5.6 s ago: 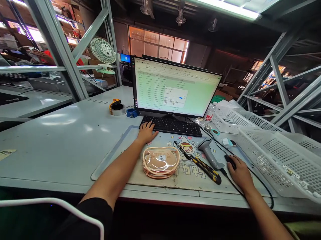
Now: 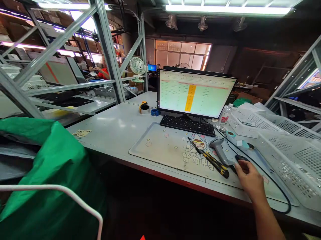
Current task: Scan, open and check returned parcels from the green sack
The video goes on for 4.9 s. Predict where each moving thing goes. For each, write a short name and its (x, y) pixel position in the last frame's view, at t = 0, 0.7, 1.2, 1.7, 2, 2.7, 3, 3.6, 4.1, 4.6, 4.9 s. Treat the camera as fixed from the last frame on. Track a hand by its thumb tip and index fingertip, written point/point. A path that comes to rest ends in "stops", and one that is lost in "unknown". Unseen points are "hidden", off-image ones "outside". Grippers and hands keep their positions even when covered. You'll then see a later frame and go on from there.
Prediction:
grey handheld barcode scanner: (220, 150) (219, 148) (206, 139) (189, 146) (218, 147) (214, 145) (212, 148) (206, 149) (202, 147) (199, 131) (199, 131)
right hand: (235, 163)/(237, 162) (219, 157)/(225, 154) (209, 147)/(214, 150) (197, 156)/(199, 156) (217, 151)/(224, 151) (216, 152)/(223, 151) (217, 153)/(225, 151) (218, 153)/(230, 149) (219, 154)/(230, 149) (200, 129)/(202, 126) (194, 132)/(196, 129)

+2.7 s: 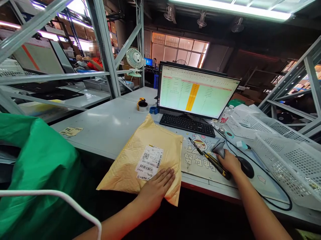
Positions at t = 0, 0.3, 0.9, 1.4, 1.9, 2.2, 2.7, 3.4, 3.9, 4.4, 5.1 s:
yellow padded mailer with label: (146, 160) (148, 158) (151, 153) (150, 152) (145, 158) (146, 162) (145, 160) (147, 161) (160, 159) (160, 159) (158, 161)
grey handheld barcode scanner: (220, 148) (218, 151) (210, 152) (208, 150) (214, 135) (214, 135) (214, 135) (218, 147) (220, 153) (211, 184) (216, 146)
left hand: (156, 191)/(175, 177) (159, 191)/(175, 177) (168, 189)/(178, 177) (164, 191)/(176, 178) (157, 190)/(175, 177) (155, 194)/(174, 178) (155, 192)/(174, 178) (156, 194)/(174, 178) (177, 194)/(186, 180) (179, 194)/(186, 181) (171, 199)/(185, 180)
right hand: (218, 154)/(224, 152) (218, 155)/(225, 153) (219, 155)/(230, 150) (220, 155)/(230, 151) (202, 129)/(203, 127) (195, 132)/(197, 130) (197, 129)/(198, 126) (199, 127)/(200, 122) (222, 159)/(228, 152) (224, 189)/(225, 180) (216, 151)/(218, 147)

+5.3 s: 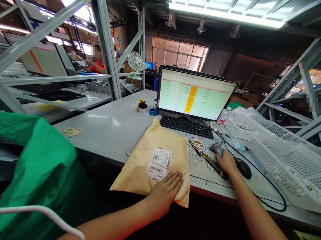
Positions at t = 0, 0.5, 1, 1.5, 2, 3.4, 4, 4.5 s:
left hand: (166, 199)/(183, 181) (165, 200)/(182, 180) (163, 195)/(185, 178) (163, 140)/(167, 133) (164, 123)/(162, 118) (165, 126)/(163, 123) stops
right hand: (217, 153)/(223, 149) (215, 153)/(222, 149) (215, 152)/(222, 148) (239, 150)/(240, 148) (188, 125)/(190, 122) (187, 124)/(189, 121) (197, 129)/(197, 126) (221, 147)/(226, 143)

